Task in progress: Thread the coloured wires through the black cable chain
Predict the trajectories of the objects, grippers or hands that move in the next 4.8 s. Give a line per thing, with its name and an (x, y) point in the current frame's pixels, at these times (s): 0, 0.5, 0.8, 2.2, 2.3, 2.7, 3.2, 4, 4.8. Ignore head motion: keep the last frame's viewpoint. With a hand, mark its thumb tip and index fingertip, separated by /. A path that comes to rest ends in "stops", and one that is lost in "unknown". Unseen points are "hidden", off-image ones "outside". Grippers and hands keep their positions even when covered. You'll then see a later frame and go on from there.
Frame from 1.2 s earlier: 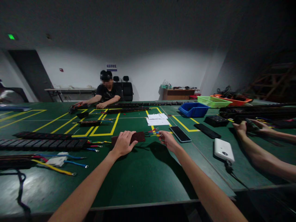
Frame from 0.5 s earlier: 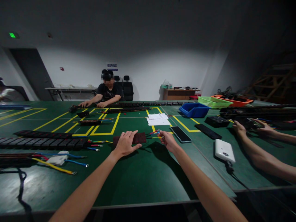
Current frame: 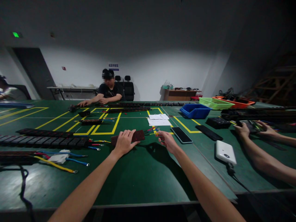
bundle of coloured wires: (152, 131) (152, 131) hidden (155, 139) (154, 138) (154, 138) (153, 134) (151, 132) (151, 132)
left hand: (139, 141)/(135, 131) (140, 141)/(136, 131) (139, 141)/(136, 131) (140, 147)/(140, 135) (140, 146)/(139, 135) (140, 146)/(139, 134) (139, 143)/(137, 131) stops

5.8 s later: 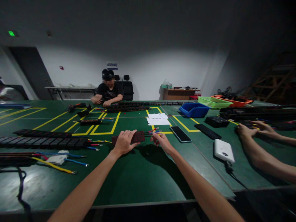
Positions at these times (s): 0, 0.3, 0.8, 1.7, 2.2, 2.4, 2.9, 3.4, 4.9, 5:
right hand: (153, 132)/(151, 138) (154, 131)/(152, 138) (154, 131)/(153, 142) (154, 132)/(153, 143) (155, 131)/(153, 142) (155, 131)/(153, 141) (157, 130)/(156, 137) (158, 130)/(154, 135) stops

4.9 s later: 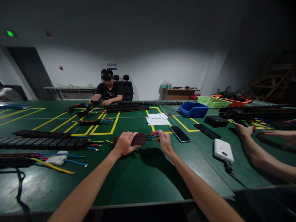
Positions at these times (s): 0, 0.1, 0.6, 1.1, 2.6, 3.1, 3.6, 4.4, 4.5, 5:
right hand: (159, 130)/(152, 134) (159, 130)/(152, 134) (158, 130)/(152, 133) (156, 131)/(152, 134) (156, 131)/(149, 135) (158, 129)/(149, 135) (157, 129)/(149, 134) (155, 130)/(148, 134) (153, 131)/(148, 134) (158, 129)/(148, 134)

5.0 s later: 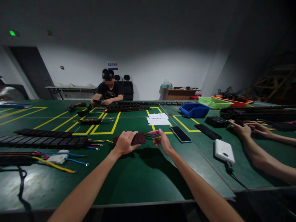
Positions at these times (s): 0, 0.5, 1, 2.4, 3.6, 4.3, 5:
bundle of coloured wires: (153, 136) (152, 136) (152, 136) (149, 128) (152, 134) (152, 133) (150, 138)
right hand: (159, 129)/(149, 134) (157, 129)/(149, 134) (157, 130)/(150, 131) (156, 134)/(158, 122) (157, 131)/(160, 136) (157, 131)/(160, 135) (155, 135)/(158, 141)

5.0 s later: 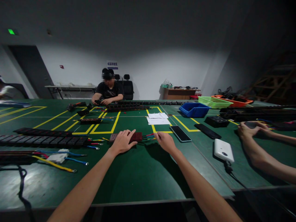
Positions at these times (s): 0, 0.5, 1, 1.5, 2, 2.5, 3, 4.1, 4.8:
bundle of coloured wires: (150, 138) (149, 139) (150, 135) (152, 133) (155, 139) (151, 135) (148, 128) stops
right hand: (155, 134)/(158, 141) (153, 137)/(155, 140) (157, 132)/(155, 135) (158, 131)/(158, 133) (158, 133)/(159, 136) (157, 131)/(156, 134) (159, 127)/(158, 132) (155, 132)/(157, 138) (163, 125)/(164, 131)

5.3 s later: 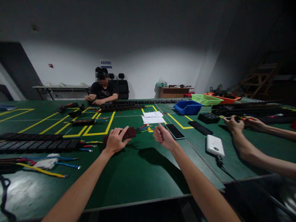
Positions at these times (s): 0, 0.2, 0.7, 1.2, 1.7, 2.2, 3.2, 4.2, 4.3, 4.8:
bundle of coloured wires: (143, 128) (144, 129) (144, 130) (144, 130) (143, 131) (143, 131) (145, 135) (146, 136) stops
left hand: (130, 139)/(128, 126) (131, 139)/(128, 127) (130, 139)/(128, 127) (130, 139)/(128, 127) (130, 139)/(128, 128) (130, 139)/(128, 128) (129, 137)/(127, 133) (131, 137)/(129, 130) (133, 138)/(130, 129) (133, 137)/(132, 135)
right hand: (157, 124)/(159, 133) (152, 128)/(154, 134) (151, 132)/(153, 136) (151, 130)/(151, 135) (151, 131)/(151, 136) (151, 131)/(151, 137) (151, 135)/(148, 131) (149, 138)/(151, 137) (150, 138)/(152, 137) (151, 136)/(152, 135)

